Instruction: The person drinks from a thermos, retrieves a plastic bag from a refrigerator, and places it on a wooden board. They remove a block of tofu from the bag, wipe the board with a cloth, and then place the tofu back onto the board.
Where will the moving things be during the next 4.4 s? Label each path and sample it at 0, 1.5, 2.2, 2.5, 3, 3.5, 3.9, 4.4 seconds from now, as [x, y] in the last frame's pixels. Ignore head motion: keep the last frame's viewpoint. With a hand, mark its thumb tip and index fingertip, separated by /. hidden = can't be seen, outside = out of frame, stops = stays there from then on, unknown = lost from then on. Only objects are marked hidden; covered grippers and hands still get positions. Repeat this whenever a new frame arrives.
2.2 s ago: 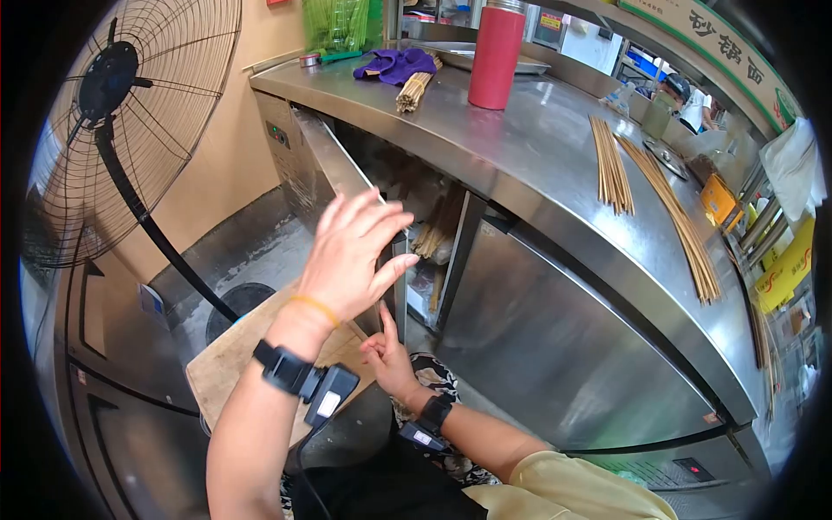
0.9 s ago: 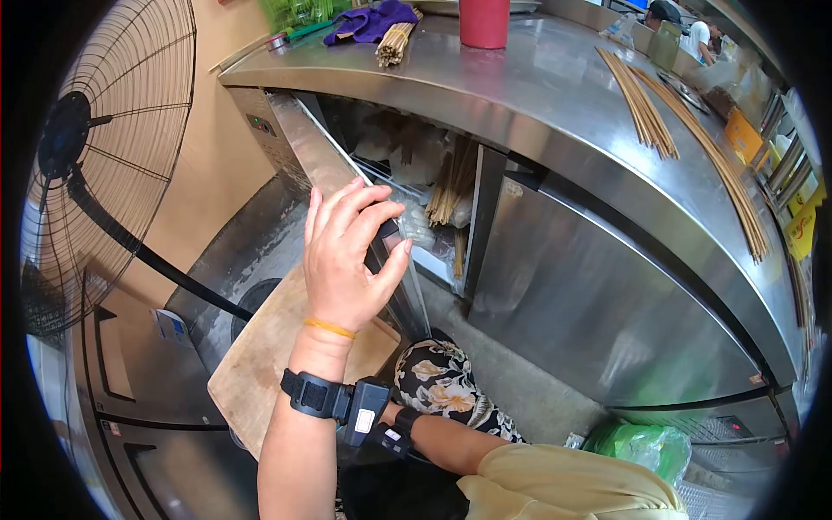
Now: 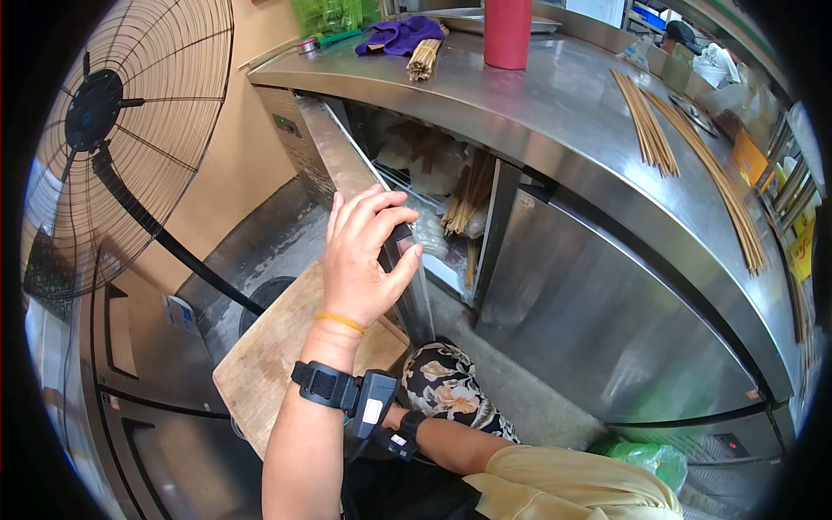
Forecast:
stainless steel refrigerator door: [341, 179] [342, 179] [345, 178] [341, 180] [348, 188] [348, 192] stops
right hand: [350, 390]/[351, 388] [362, 423]/[362, 420] [397, 367]/[386, 366] [425, 298]/[427, 305] [421, 226]/[422, 221] [448, 175]/[451, 168] [451, 163]/[454, 158] [452, 159]/[456, 157]

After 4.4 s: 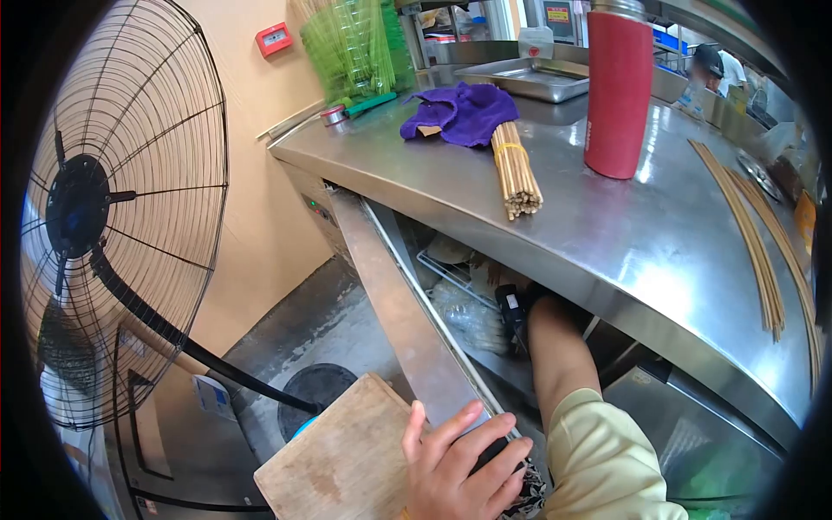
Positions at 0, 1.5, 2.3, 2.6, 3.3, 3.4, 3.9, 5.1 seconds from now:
stainless steel refrigerator door: [397, 312] [397, 320] [431, 299] [452, 312] stops
clear plastic bag: hidden [514, 396] outside outside [328, 505] [334, 495] [366, 504] [366, 504]
white tofu block: hidden [509, 398] outside outside [322, 507] [329, 496] [361, 507] [361, 507]
wooden cutting board: [348, 464] [348, 464] [348, 464] [348, 464] [344, 471] [345, 472] [361, 459] [377, 483]
left hand: [519, 465]/[525, 445] [494, 494]/[497, 475] [614, 482]/[628, 415] outside outside outside outside outside
right hand: [516, 255]/[519, 250] [532, 389]/[529, 385] outside outside [316, 489]/[316, 488] [327, 481]/[327, 475] [523, 362]/[515, 355] [429, 518]/[432, 515]

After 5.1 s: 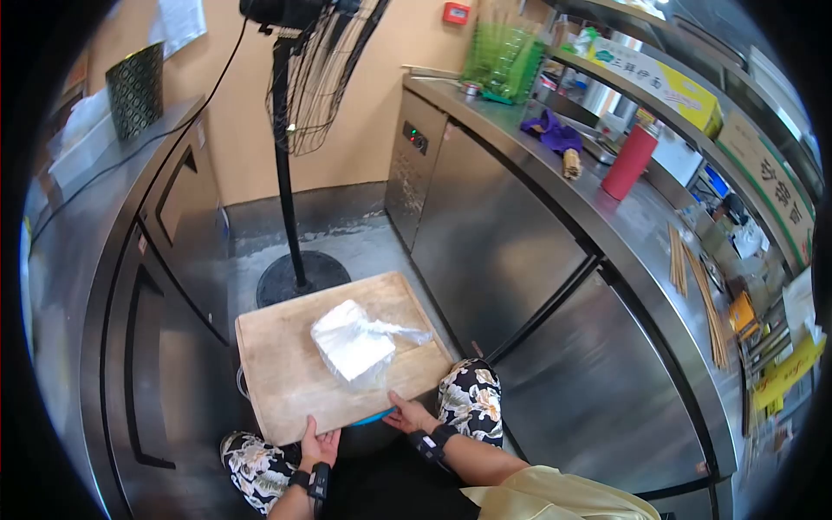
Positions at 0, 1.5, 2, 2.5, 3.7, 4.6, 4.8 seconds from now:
left hand: [308, 414]/[321, 414] [316, 422]/[327, 417] [352, 428]/[363, 435] [326, 385]/[327, 373] [336, 353]/[333, 347] [339, 360]/[341, 350] [325, 349]/[320, 346]
right hand: [388, 391]/[386, 395] [404, 385]/[397, 393] [401, 404]/[400, 423] [369, 340]/[373, 328] [362, 300]/[366, 298] [358, 361]/[362, 352] [358, 363]/[366, 357]

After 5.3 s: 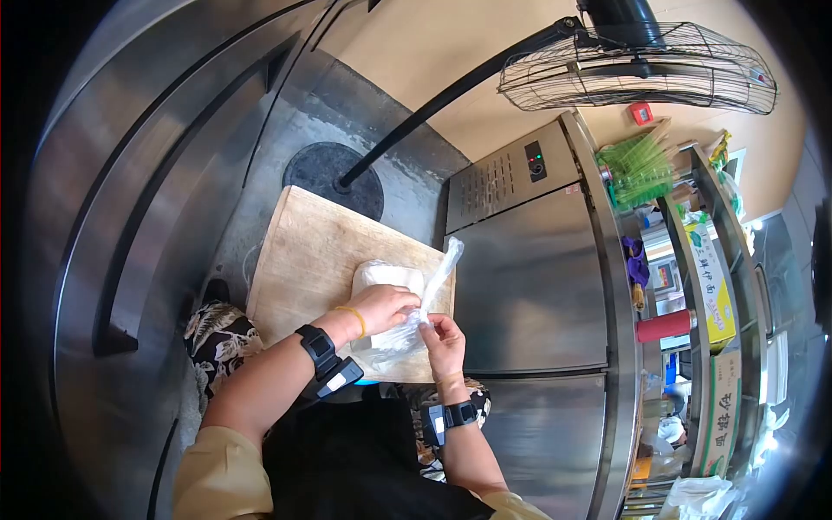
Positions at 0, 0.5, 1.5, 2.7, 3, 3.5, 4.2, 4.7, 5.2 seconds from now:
clear plastic bag: [397, 312] [401, 310] [387, 316] [388, 322] [378, 310] [362, 301] [358, 318] [357, 312] [372, 314]
left hand: [408, 310]/[410, 310] [391, 277]/[403, 258] [414, 405]/[448, 388] [429, 342]/[439, 321] [428, 371]/[449, 358] [385, 291]/[386, 274] [361, 260]/[360, 257] [343, 301]/[358, 277] [360, 355]/[371, 343]
right hand: [418, 326]/[422, 321] [420, 354]/[422, 345] [429, 372]/[444, 341] [422, 371]/[429, 353] [418, 333]/[423, 314] [419, 297]/[417, 281] [421, 273]/[412, 271] [416, 307]/[412, 302] [410, 370]/[427, 341]

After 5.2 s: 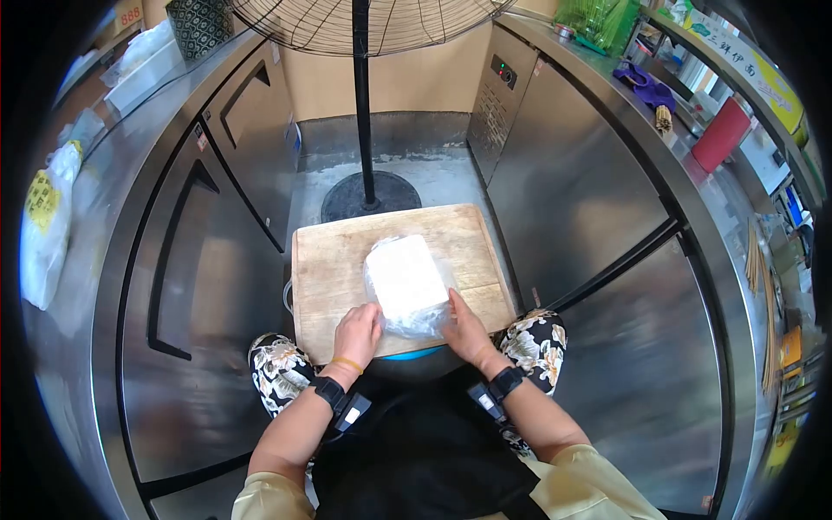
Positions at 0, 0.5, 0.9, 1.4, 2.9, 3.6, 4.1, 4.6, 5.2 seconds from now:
clear plastic bag: [408, 291] [399, 304] [394, 304] [404, 292] [429, 279] [411, 279] [415, 278] [316, 266] [275, 271]
white tofu block: [408, 278] [400, 276] [400, 276] [408, 273] [453, 260] [468, 260] [473, 260] [457, 262] [443, 264]
left hand: [376, 327]/[379, 313] [374, 306]/[372, 307] [357, 307]/[360, 305] [383, 274]/[384, 271] [434, 279]/[434, 265] [379, 276]/[380, 262] [411, 302]/[396, 266] [296, 273]/[288, 264] [260, 272]/[252, 261]
right hand: [448, 327]/[452, 291] [414, 284]/[429, 256] [394, 279]/[412, 253] [415, 269]/[432, 250] [458, 253]/[469, 220] [478, 260]/[492, 224] [488, 256]/[497, 226] [459, 266]/[475, 225] [434, 274]/[448, 228]

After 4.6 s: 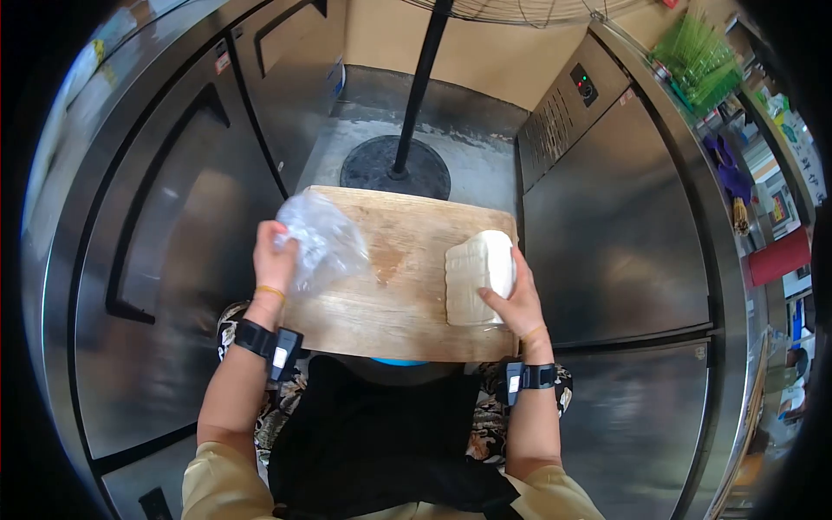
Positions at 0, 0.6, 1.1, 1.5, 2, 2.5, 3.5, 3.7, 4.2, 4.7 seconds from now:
clear plastic bag: [320, 240] [271, 234] [273, 237] [267, 241] [281, 239] [294, 241] [279, 239] [271, 236] [251, 228] [257, 230]
purple cloth: [728, 169] [728, 169] [728, 169] [728, 169] [728, 169] [729, 161] [526, 168] [283, 148] [309, 179] [351, 237]
left hand: [295, 243]/[288, 231] [254, 232]/[249, 214] [253, 233]/[249, 217] [246, 236]/[242, 223] [258, 235]/[259, 221] [267, 237]/[269, 226] [261, 246]/[256, 223] [247, 233]/[243, 216] [241, 240]/[231, 209] [241, 238]/[234, 208]
right hand: [483, 292]/[514, 250] [453, 292]/[485, 245] [379, 297]/[398, 259] [349, 302]/[366, 270] [670, 187]/[681, 173] [727, 191]/[730, 192] unknown

